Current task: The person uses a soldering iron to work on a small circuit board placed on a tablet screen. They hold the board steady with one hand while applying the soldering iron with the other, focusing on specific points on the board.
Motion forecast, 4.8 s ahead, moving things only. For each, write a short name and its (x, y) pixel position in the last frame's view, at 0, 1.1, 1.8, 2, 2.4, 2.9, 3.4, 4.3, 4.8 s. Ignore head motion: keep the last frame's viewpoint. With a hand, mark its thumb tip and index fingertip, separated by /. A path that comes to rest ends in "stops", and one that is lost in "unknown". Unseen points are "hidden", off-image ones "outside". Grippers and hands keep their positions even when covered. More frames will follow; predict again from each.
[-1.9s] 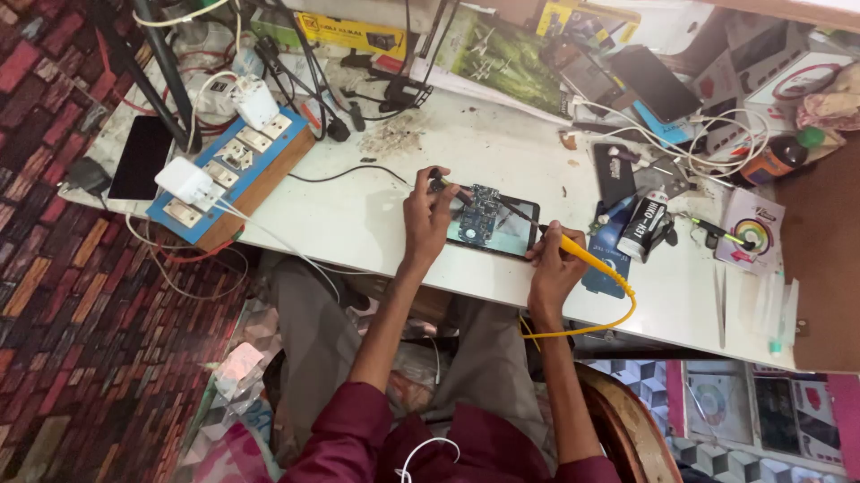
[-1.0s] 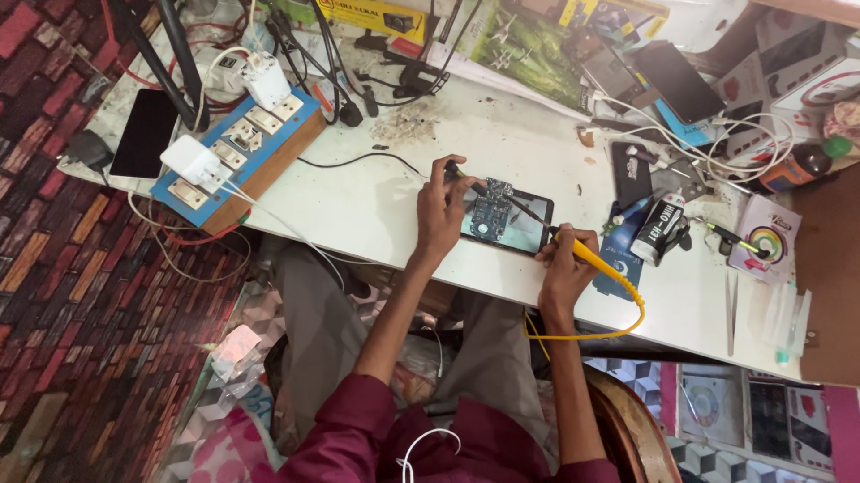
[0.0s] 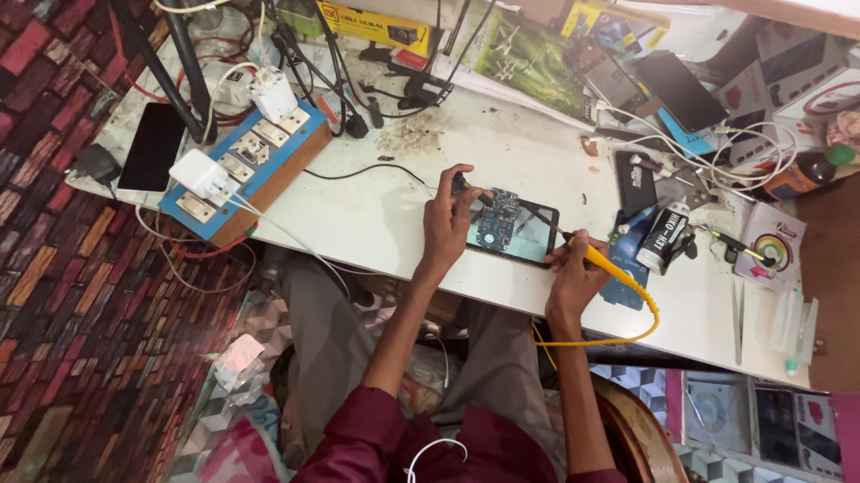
yellow soldering iron: (587, 251) hidden (620, 280) (613, 276) (601, 269) (584, 261) stops
left hand: (478, 187)/(470, 167) (475, 187)/(464, 169) (487, 203)/(463, 165) (477, 187)/(464, 164) (486, 200)/(463, 163) (472, 201)/(458, 176) (471, 192)/(466, 180) (473, 182)/(462, 163) (471, 182)/(459, 162)
right hand: (582, 233)/(574, 240) (573, 250)/(577, 255) (577, 246)/(587, 250) (576, 251)/(595, 239) (570, 259)/(585, 244) (567, 242)/(569, 251) stops

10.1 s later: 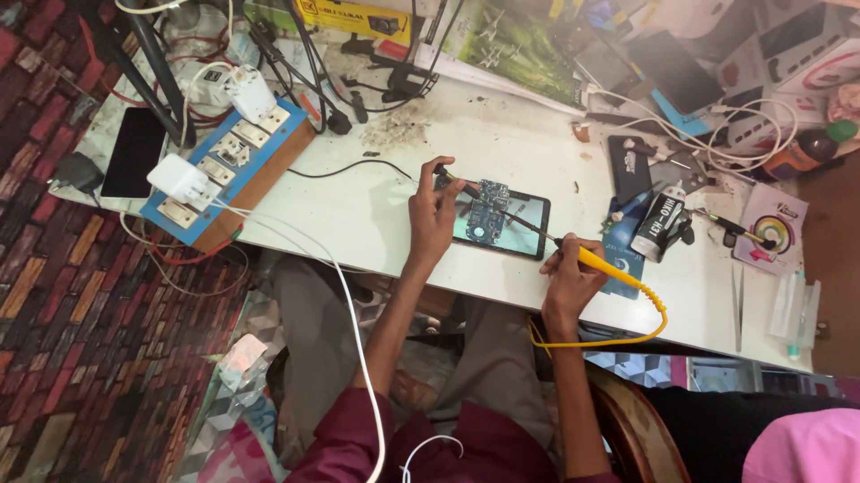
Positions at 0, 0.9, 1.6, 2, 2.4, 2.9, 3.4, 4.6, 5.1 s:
yellow soldering iron: (582, 254) (569, 259) (568, 258) (568, 254) (564, 249) (556, 253) (563, 251) (568, 253) (570, 254)
thin black and green probe tool: (449, 176) (436, 178) (436, 179) (436, 177) (426, 175) (426, 177) (433, 177) stops
left hand: (463, 180)/(452, 161) (450, 183)/(440, 165) (449, 183)/(441, 165) (450, 181)/(441, 164) (438, 180)/(431, 165) (439, 182)/(431, 164) (445, 181)/(438, 165) stops
right hand: (571, 236)/(570, 247) (557, 240)/(557, 251) (557, 239)/(555, 252) (558, 234)/(557, 248) (552, 230)/(547, 243) (544, 234)/(540, 247) (552, 233)/(549, 246) (557, 235)/(554, 246) (559, 235)/(557, 245)

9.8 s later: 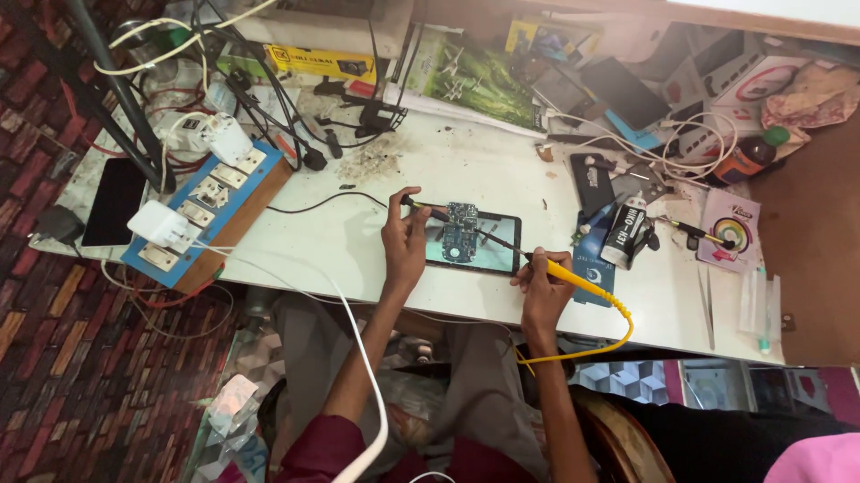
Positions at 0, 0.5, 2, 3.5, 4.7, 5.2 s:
left hand: (429, 207)/(420, 190) (429, 209)/(421, 192) (428, 207)/(419, 191) (413, 201)/(406, 185) (410, 200)/(399, 189) (415, 199)/(409, 187)

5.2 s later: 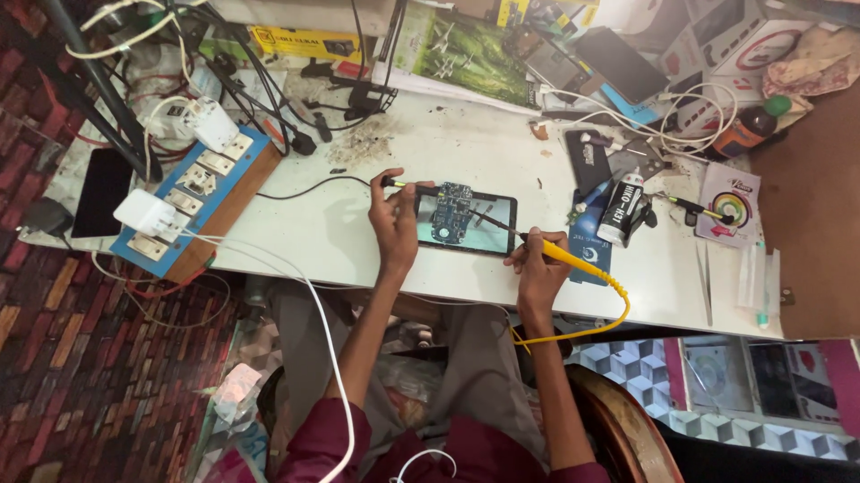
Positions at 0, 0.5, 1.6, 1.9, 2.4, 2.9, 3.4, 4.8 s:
yellow soldering iron: (547, 247) (550, 246) (553, 245) (556, 246) (555, 249) (568, 227) stops
thin black and green probe tool: (399, 184) (409, 185) (416, 187) stops
left hand: (409, 184)/(403, 172) (422, 186)/(412, 175) stops
right hand: (536, 229)/(534, 242) (539, 229)/(536, 241) (542, 229)/(539, 239) (544, 228)/(544, 240) (543, 233)/(545, 245) (559, 211)/(554, 214) (546, 211)/(540, 215) (552, 216)/(546, 218)

